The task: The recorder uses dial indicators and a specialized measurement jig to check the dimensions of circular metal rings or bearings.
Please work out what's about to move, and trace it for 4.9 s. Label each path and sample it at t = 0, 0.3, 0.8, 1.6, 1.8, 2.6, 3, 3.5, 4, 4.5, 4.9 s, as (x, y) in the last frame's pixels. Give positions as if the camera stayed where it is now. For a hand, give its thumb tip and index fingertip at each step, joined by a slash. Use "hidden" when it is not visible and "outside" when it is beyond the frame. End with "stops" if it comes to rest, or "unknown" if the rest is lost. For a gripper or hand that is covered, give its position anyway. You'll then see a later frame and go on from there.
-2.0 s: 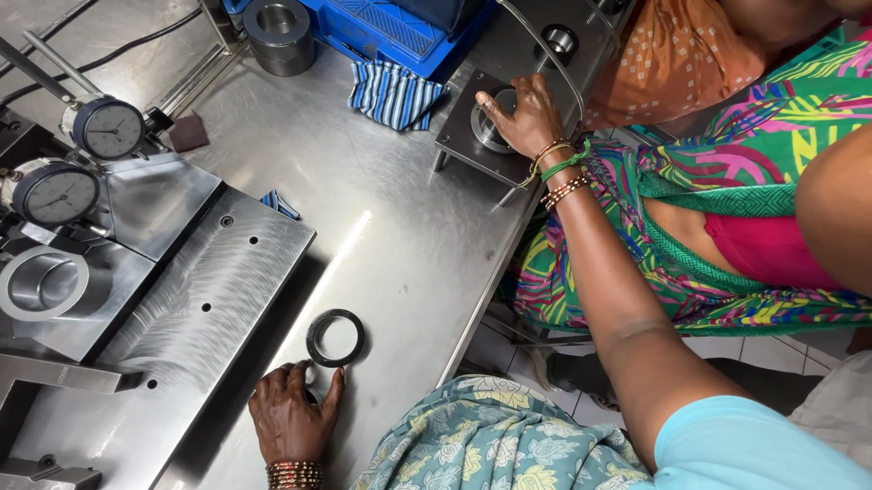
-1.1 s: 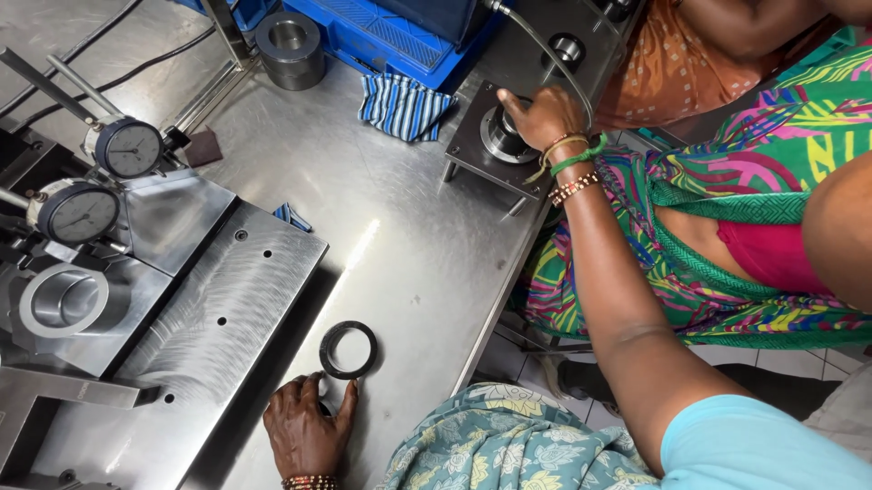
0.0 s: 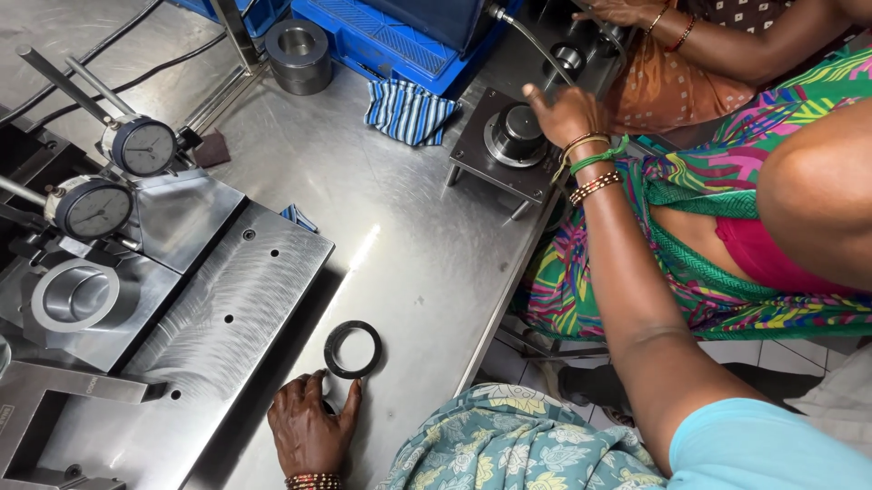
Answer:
dark metal bearing ring: (519, 128) (511, 123) (529, 129) (528, 111) (469, 190) (403, 285) stops
dark metal bearing ring: (565, 60) (565, 60) (565, 60) (565, 60) (565, 60) (565, 60) (579, 45) (597, 25) (534, 109) (526, 130) (525, 129)
left hand: (358, 385)/(319, 378) (359, 385)/(318, 371) (364, 386)/(324, 371) (371, 390)/(328, 376) (380, 391)/(318, 354) (412, 300)/(377, 258) (414, 297)/(379, 253) (419, 303)/(385, 257) (420, 317)/(385, 276) stops
right hand: (518, 89)/(550, 106) (480, 108)/(502, 107) (508, 120)/(536, 93) (504, 116)/(548, 59) (453, 228)/(465, 167) (594, 29)/(614, 14) (543, 89)/(586, 56) (565, 46)/(623, 28) (520, 137)/(554, 72) (504, 119)/(560, 110) (497, 132)/(537, 91)

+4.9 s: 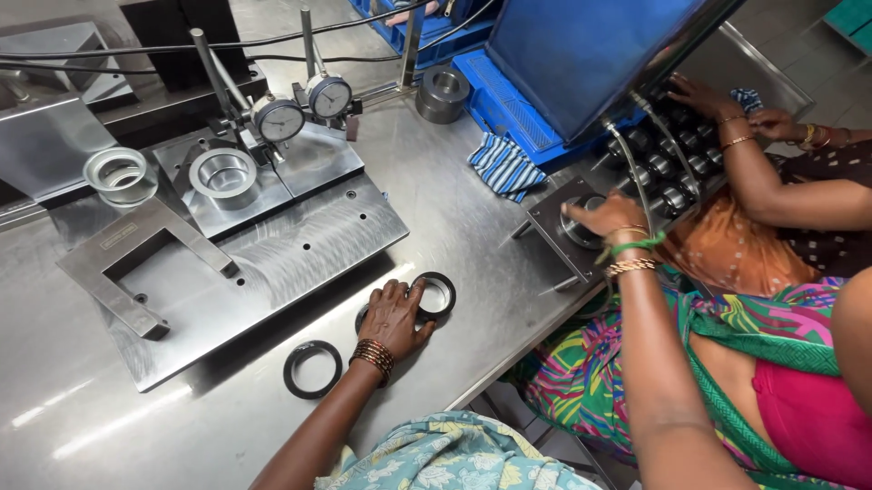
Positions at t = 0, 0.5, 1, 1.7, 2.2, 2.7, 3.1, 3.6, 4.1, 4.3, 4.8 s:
dark metal bearing ring: (589, 215) (591, 215) (586, 214) (588, 211) (591, 215) (588, 205) (596, 200) (480, 225) (436, 233) stops
left hand: (431, 327)/(420, 279) (430, 326)/(417, 280) (429, 327)/(417, 282) (427, 329)/(413, 302) (431, 328)/(411, 310) (431, 326)/(408, 306) (432, 327)/(409, 305) (430, 319)/(404, 299) (427, 303)/(396, 291) (429, 300)/(398, 292) (437, 296)/(404, 286)
right hand: (564, 208)/(609, 193) (579, 191)/(607, 200) (567, 229)/(586, 189) (562, 220)/(613, 201) (605, 170)/(650, 159) (565, 218)/(612, 188) (574, 213)/(617, 185) (463, 246)/(491, 204) (455, 213)/(471, 186) (638, 141)/(636, 145) (633, 172)/(660, 158)

